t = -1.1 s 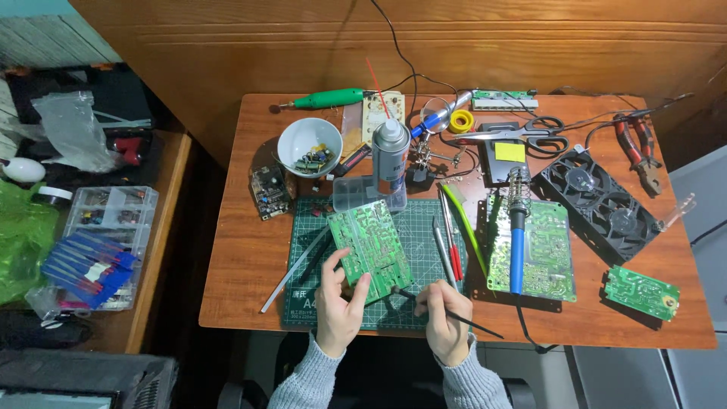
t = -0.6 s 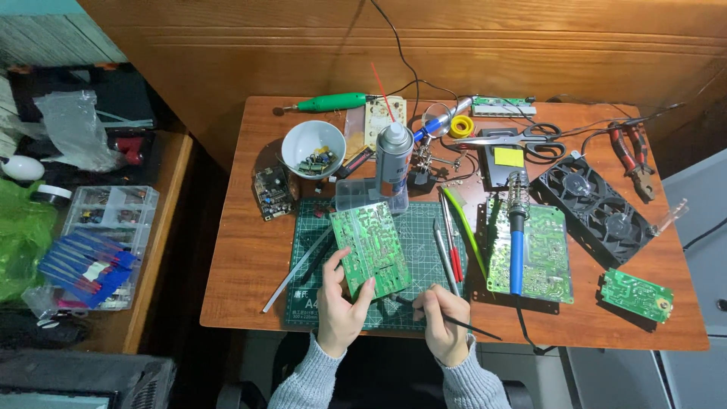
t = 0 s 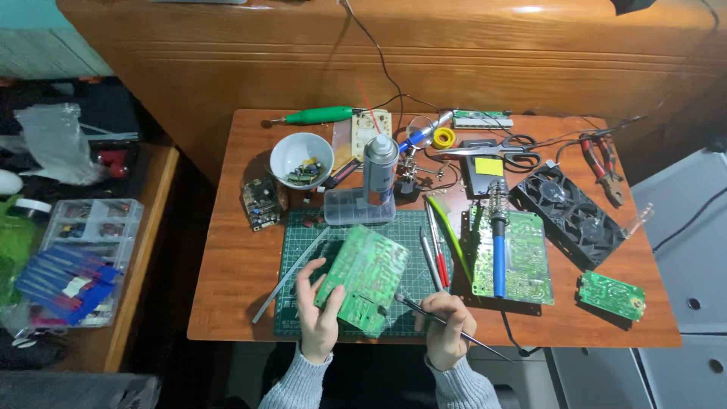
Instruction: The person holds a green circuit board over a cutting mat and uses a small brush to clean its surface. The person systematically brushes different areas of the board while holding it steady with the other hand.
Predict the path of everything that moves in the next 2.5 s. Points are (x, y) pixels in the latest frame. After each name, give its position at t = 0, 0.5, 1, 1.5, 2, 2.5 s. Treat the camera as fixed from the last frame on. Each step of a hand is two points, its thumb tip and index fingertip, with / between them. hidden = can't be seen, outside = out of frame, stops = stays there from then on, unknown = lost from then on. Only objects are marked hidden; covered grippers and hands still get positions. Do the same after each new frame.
green circuit board: (362, 278) (360, 267) (368, 275) (366, 285) (369, 302) (353, 265)
small black brush: (452, 327) (451, 318) (434, 316) (443, 308) (451, 301) (425, 310)
left hand: (336, 282)/(324, 261) (342, 297)/(329, 261) (357, 307)/(304, 254) (346, 299)/(301, 251) (352, 295)/(335, 259) (336, 271)/(315, 254)
right hand: (462, 312)/(426, 309) (446, 295)/(423, 293) (404, 294)/(408, 296) (415, 290)/(422, 292) (419, 278)/(419, 278) (425, 296)/(403, 295)

